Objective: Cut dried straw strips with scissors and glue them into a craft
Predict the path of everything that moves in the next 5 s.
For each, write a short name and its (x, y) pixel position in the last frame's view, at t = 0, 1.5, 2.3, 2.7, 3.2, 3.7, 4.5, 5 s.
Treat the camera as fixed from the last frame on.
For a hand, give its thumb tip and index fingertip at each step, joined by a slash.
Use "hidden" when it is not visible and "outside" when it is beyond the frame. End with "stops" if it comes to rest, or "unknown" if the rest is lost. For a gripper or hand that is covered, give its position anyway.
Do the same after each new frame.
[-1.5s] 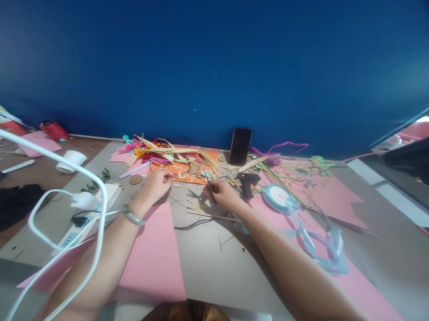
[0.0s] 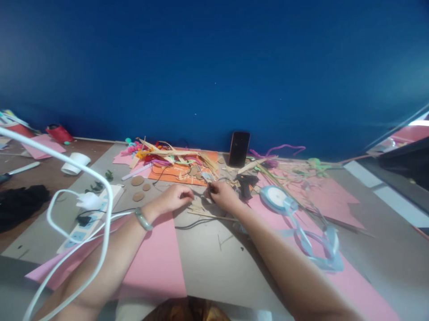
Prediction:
black-handled scissors: (209, 185) (209, 185) (209, 185) (211, 180) (215, 175) (220, 174) (209, 183) (203, 190)
short dried straw piece: hidden hidden hidden (191, 180) (200, 186) (194, 186) (192, 182) (191, 183)
left hand: (191, 200)/(193, 201) (170, 182)/(173, 182) (172, 184)/(174, 187) (190, 185)/(189, 187) (198, 191)/(195, 192) (192, 184)/(191, 191) (191, 188)/(189, 189) (189, 187)/(188, 188)
right hand: (208, 194)/(208, 196) (207, 192)/(210, 196) (208, 193)/(208, 196) (204, 190)/(206, 190) (200, 187)/(205, 185) (205, 183)/(210, 183) (208, 190)/(209, 193) (203, 200)/(201, 198)

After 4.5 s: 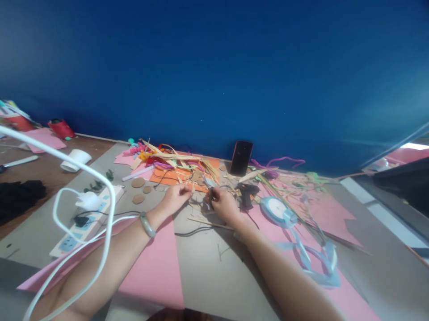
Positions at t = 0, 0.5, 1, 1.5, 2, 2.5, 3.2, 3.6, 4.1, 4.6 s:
black-handled scissors: (210, 190) (204, 196) (207, 195) (209, 198) stops
right hand: (209, 197)/(211, 200) (204, 206)/(202, 204) (200, 203)/(209, 204) (201, 204)/(213, 207) (200, 204)/(212, 207) (197, 207)/(214, 209) (196, 208)/(212, 210) (197, 210)/(212, 213) (198, 208)/(214, 213) (199, 205)/(214, 211)

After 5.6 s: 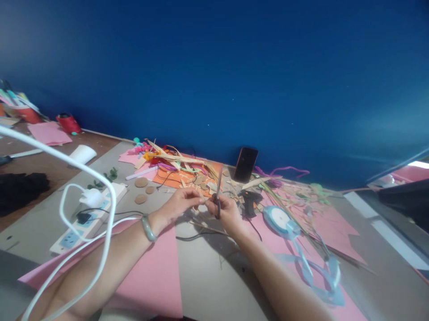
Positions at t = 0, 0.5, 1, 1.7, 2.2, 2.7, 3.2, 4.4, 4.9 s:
black-handled scissors: (218, 193) (208, 205) (207, 205) (206, 205) (206, 205) (211, 198) (207, 203) stops
short dried straw piece: (205, 200) (197, 189) (196, 188) (197, 188) (196, 187) (193, 184) (198, 190) (198, 194) (199, 195)
left hand: (206, 201)/(202, 203) (196, 189)/(196, 191) (195, 189)/(197, 192) (197, 190)/(196, 194) (197, 190)/(195, 195) (194, 186)/(194, 192) (198, 192)/(199, 199) (199, 194)/(199, 202) (199, 194)/(199, 203)
right hand: (204, 201)/(211, 208) (198, 214)/(205, 215) (196, 214)/(207, 217) (196, 215)/(210, 218) (197, 213)/(212, 220) (203, 204)/(212, 215) (200, 212)/(210, 217) (197, 214)/(212, 222) (197, 214)/(212, 222)

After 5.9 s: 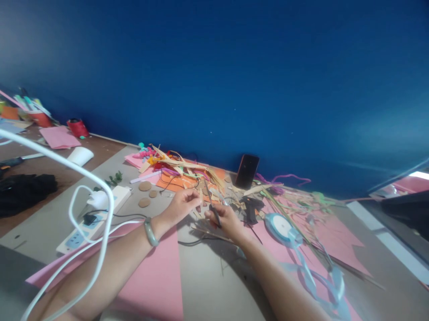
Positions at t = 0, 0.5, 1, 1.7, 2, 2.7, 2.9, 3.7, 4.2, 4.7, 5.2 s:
black-handled scissors: (211, 206) (223, 198) (220, 200) (208, 210) (208, 210) (207, 210) (208, 210) (208, 211) (213, 205) (222, 199) (221, 199)
left hand: (202, 201)/(201, 205) (208, 207)/(203, 209) (206, 203)/(203, 205) (200, 197)/(200, 198) (199, 197)/(199, 198) (199, 196)/(199, 200) (199, 196)/(199, 200) (198, 195)/(197, 200) (198, 194)/(198, 201) (204, 199)/(203, 205) (205, 202)/(207, 199)
right hand: (203, 211)/(214, 223) (210, 205)/(214, 211) (207, 207)/(214, 214) (202, 218)/(214, 224) (201, 219)/(214, 225) (201, 218)/(215, 228) (201, 219)/(215, 228) (203, 219)/(217, 229) (205, 211)/(216, 222) (210, 206)/(213, 215) (211, 208)/(219, 218)

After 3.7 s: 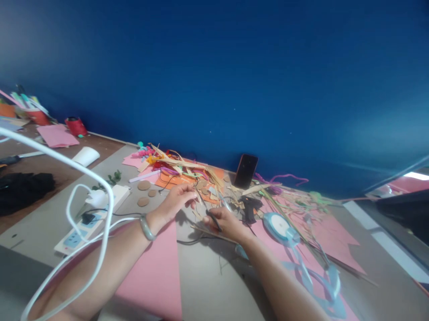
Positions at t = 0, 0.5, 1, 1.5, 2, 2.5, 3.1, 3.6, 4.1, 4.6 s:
black-handled scissors: (207, 210) (212, 204) (221, 198) (220, 198) (220, 199) (214, 207) (212, 205) (212, 206) (211, 205) (228, 194)
short dried straw piece: (198, 194) (198, 194) (206, 203) (205, 200) (205, 204) (201, 200) (202, 201) (202, 202) (203, 202) (199, 200)
left hand: (197, 195)/(197, 199) (197, 193)/(197, 200) (203, 198)/(202, 204) (204, 202)/(206, 198) (206, 206)/(207, 204) (202, 195)/(202, 202) (202, 200)/(203, 204) (203, 201)/(203, 206) (203, 200)/(202, 205) (199, 196)/(199, 204)
right hand: (202, 218)/(215, 228) (204, 210)/(215, 221) (209, 206)/(212, 214) (210, 208)/(218, 217) (211, 207)/(219, 221) (207, 216)/(218, 218) (207, 216)/(221, 218) (209, 216)/(223, 218) (211, 213)/(224, 218) (219, 195)/(225, 208)

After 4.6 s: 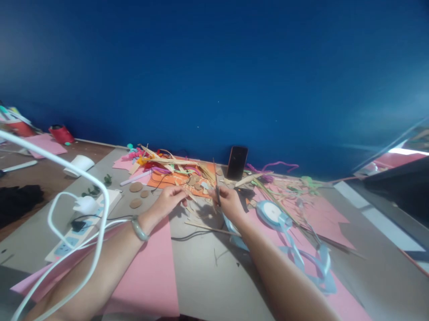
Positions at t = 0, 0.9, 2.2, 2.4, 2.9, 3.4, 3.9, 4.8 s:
black-handled scissors: (217, 187) (224, 188) (224, 188) (225, 188) (225, 189) (221, 180) (211, 171) (205, 195)
short dried straw piece: (190, 196) (199, 218) (199, 218) (199, 218) (199, 218) (199, 218) (199, 218) hidden
left hand: (190, 192)/(190, 199) (195, 217)/(198, 217) (197, 209)/(200, 211) (197, 206)/(199, 213) (201, 215)/(205, 219) (169, 184)/(173, 182) (172, 185)/(175, 185) (193, 208)/(188, 207)
right hand: (208, 189)/(216, 201) (217, 189)/(219, 196) (217, 188)/(218, 196) (218, 188)/(219, 196) (218, 188)/(218, 193) (217, 188)/(216, 185) (207, 180)/(210, 180) (204, 209)/(207, 204)

